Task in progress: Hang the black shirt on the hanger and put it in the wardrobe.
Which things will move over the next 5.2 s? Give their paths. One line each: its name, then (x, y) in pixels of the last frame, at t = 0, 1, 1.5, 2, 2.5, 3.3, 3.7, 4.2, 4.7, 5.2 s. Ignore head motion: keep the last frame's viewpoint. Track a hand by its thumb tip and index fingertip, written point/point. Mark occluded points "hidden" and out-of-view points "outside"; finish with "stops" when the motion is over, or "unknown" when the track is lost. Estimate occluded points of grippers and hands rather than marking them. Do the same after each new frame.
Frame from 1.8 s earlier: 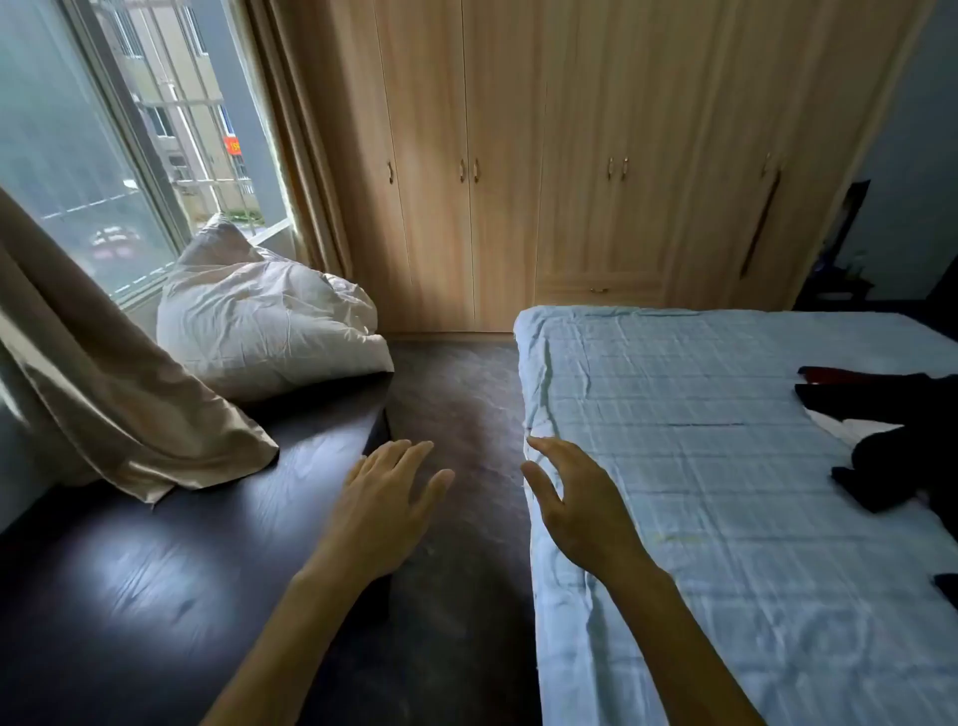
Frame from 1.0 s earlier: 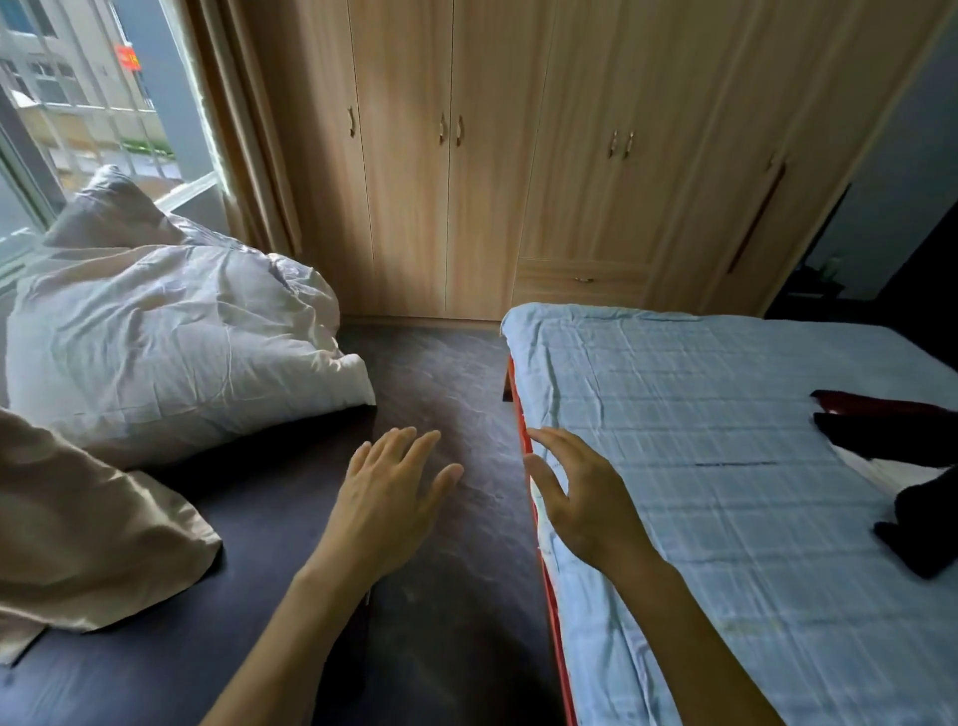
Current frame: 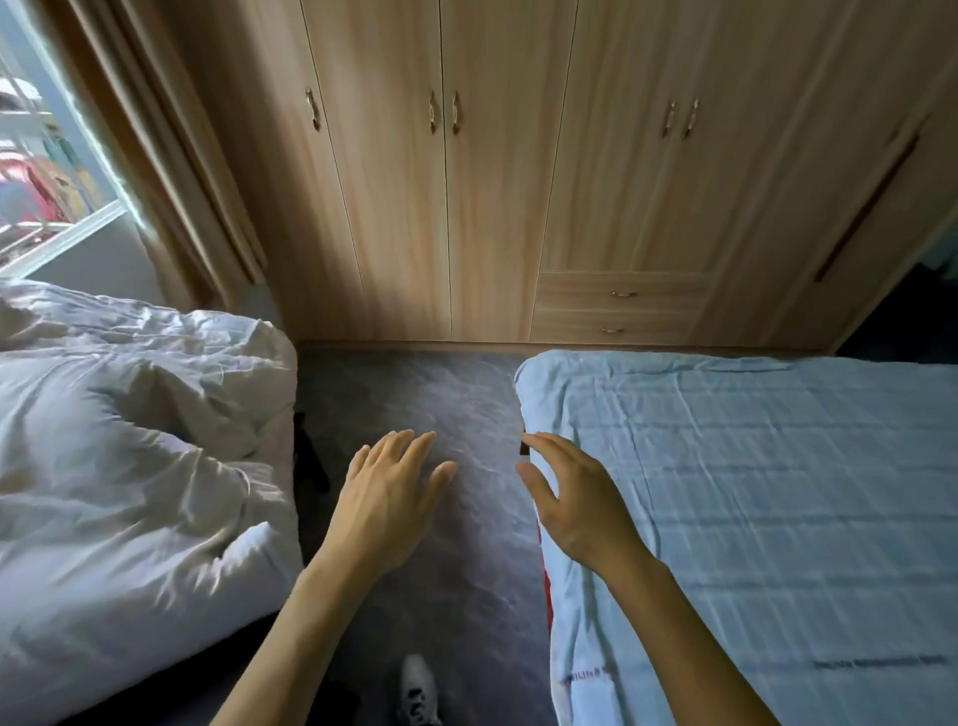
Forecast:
left hand: (450, 463)/(434, 429) (505, 218)/(491, 227) (513, 178)/(505, 191) (523, 151)/(524, 165) (592, 150)/(597, 156) (743, 136)/(746, 157) (819, 145)/(829, 152) (906, 154)/(905, 167) outside outside
right hand: (518, 461)/(520, 433) (530, 229)/(533, 237) (538, 204)/(541, 206) (544, 163)/(553, 173) (615, 169)/(618, 173) (751, 151)/(759, 160) (816, 157)/(824, 168) (919, 168)/(925, 180) outside outside

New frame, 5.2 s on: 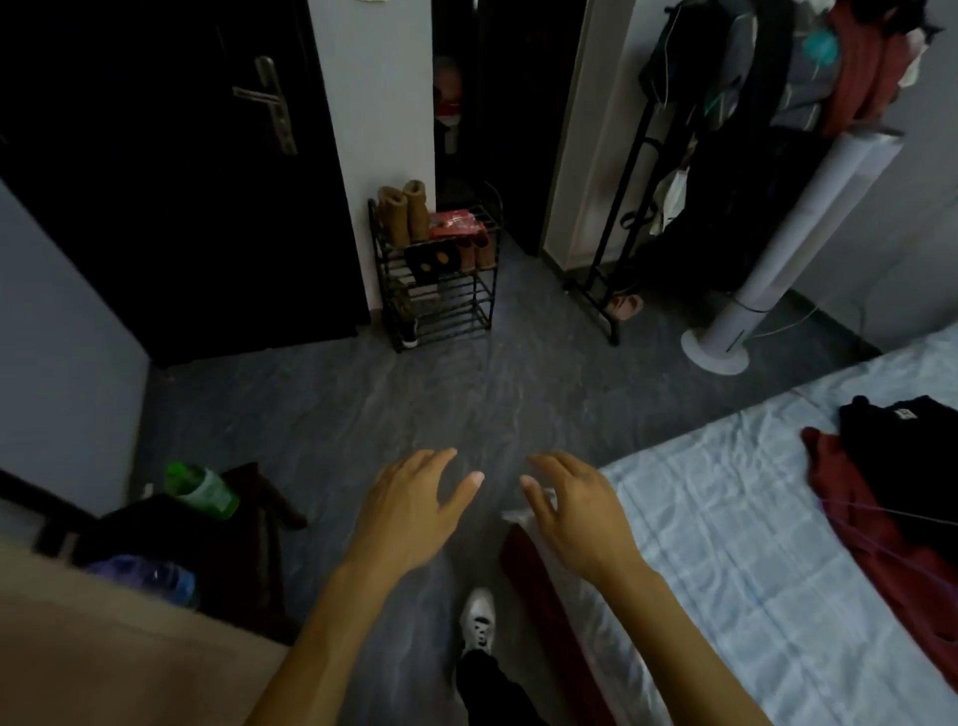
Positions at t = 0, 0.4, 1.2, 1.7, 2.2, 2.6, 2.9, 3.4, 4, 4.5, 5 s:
left hand: (477, 472)/(452, 445) (476, 299)/(458, 295) (538, 181)/(538, 184) (646, 167)/(650, 182) (723, 162)/(727, 169) (774, 161)/(787, 169) (823, 184)/(837, 194) (921, 223)/(936, 234) outside outside (911, 371)/(931, 392)
right hand: (526, 474)/(527, 462) (518, 313)/(520, 314) (563, 197)/(572, 205) (659, 200)/(667, 208) (740, 180)/(747, 190) (788, 176)/(799, 188) (831, 200)/(839, 213) (940, 240)/(950, 255) outside (954, 334)/(955, 355) (904, 384)/(913, 407)

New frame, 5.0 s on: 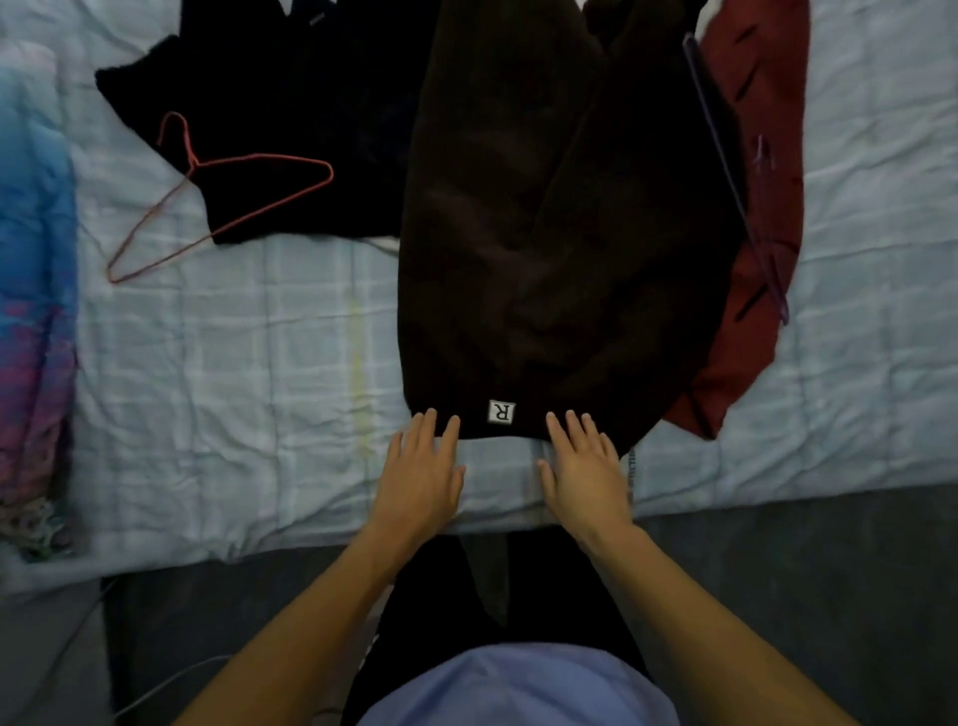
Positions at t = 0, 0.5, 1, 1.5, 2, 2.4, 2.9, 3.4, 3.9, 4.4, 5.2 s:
black shirt: (561, 217) (561, 217) (561, 217) (562, 189) (567, 159) (589, 140) (602, 158) (584, 147) (576, 143) (568, 166) (602, 179)
purple hanger: (741, 180) (741, 180) (741, 180) (741, 180) (741, 180) (741, 180) (741, 180) (729, 190) (692, 186) (758, 149) hidden
left hand: (456, 479)/(447, 427) (444, 442)/(468, 380) (439, 402)/(461, 367) (427, 357)/(460, 302) (416, 330)/(465, 237) (563, 281)/(582, 222) (679, 225)/(691, 181) (720, 156)/(703, 146) (739, 152)/(698, 147) (653, 182)/(639, 160) (632, 200)/(598, 226)
right hand: (542, 453)/(554, 405) (555, 474)/(561, 410) (590, 460)/(583, 393) (638, 396)/(643, 324) (686, 419)/(696, 328) (728, 371)/(753, 298) (857, 208)/(856, 193) (765, 176)/(774, 176) (767, 143)/(772, 159) (826, 124)/(806, 137) unknown

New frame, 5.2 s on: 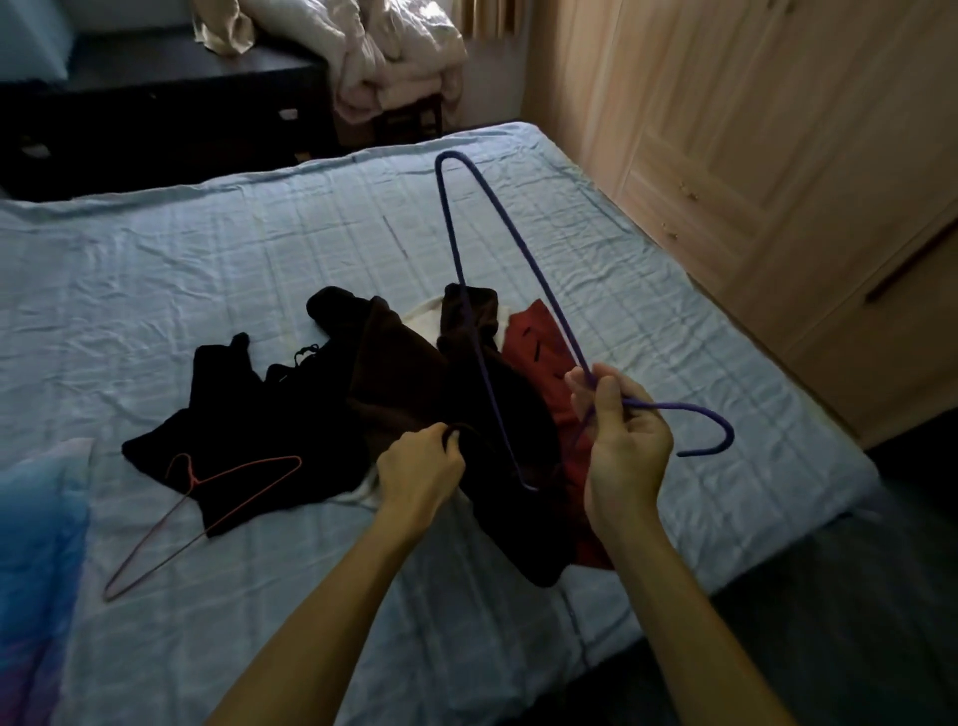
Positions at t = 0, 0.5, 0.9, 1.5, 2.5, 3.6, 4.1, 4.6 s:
black shirt: (464, 419) (543, 458) (559, 497) (454, 465) (454, 458) (465, 370) (437, 321) (392, 173)
purple hanger: (531, 352) (590, 421) (602, 470) (529, 459) (498, 408) (447, 295) (429, 216) outside
left hand: (453, 429)/(449, 441) (504, 441)/(490, 464) (472, 421)/(467, 423) (353, 394)/(360, 390) (416, 463)/(411, 392) (351, 317)/(353, 289) (345, 238)/(348, 211) outside
right hand: (604, 379)/(592, 369) (673, 460)/(667, 453) (666, 497)/(657, 498) (588, 475)/(569, 475) (477, 398)/(468, 395) (584, 310)/(571, 292) (514, 228)/(502, 205) outside

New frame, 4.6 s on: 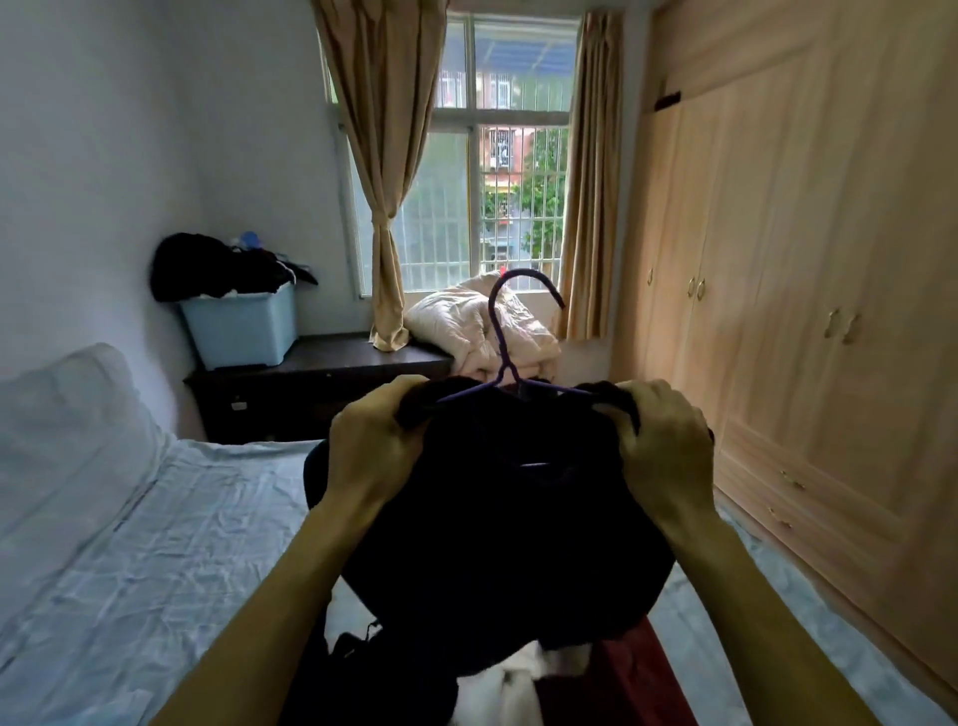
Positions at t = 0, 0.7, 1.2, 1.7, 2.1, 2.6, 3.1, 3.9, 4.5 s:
black shirt: (501, 531) (535, 334) (554, 357) (741, 668) hidden hidden hidden hidden outside
purple hanger: (512, 392) outside outside (796, 77) hidden hidden hidden hidden outside
left hand: (441, 405)/(435, 376) (422, 32)/(352, 19) outside (732, 128)/(688, 131) unknown
right hand: (608, 394)/(606, 392) outside/(698, 6) outside outside unknown

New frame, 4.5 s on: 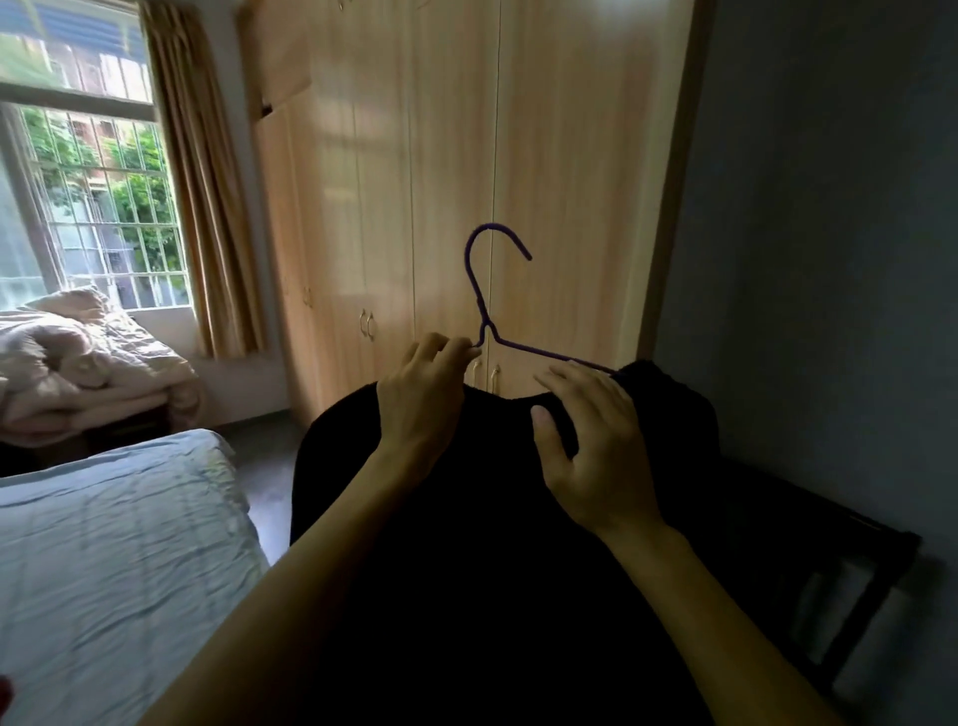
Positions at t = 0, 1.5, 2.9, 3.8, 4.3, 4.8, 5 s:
black shirt: (501, 569) (354, 344) (263, 306) (239, 295) (250, 293) (258, 293) (263, 295)
purple hanger: (491, 344) (341, 281) (253, 269) (245, 273) (261, 278) (272, 281) (276, 283)
left hand: (476, 364)/(465, 351) (335, 284)/(326, 288) (245, 275)/(246, 273) (240, 273)/(238, 276) (255, 278)/(256, 280) (266, 280)/(269, 282) (270, 281)/(273, 283)
right hand: (538, 398)/(531, 369) (360, 296)/(355, 289) (276, 274)/(273, 271) (268, 278)/(270, 278) (285, 289)/(293, 292) (297, 296)/(301, 297) (302, 294)/(303, 298)

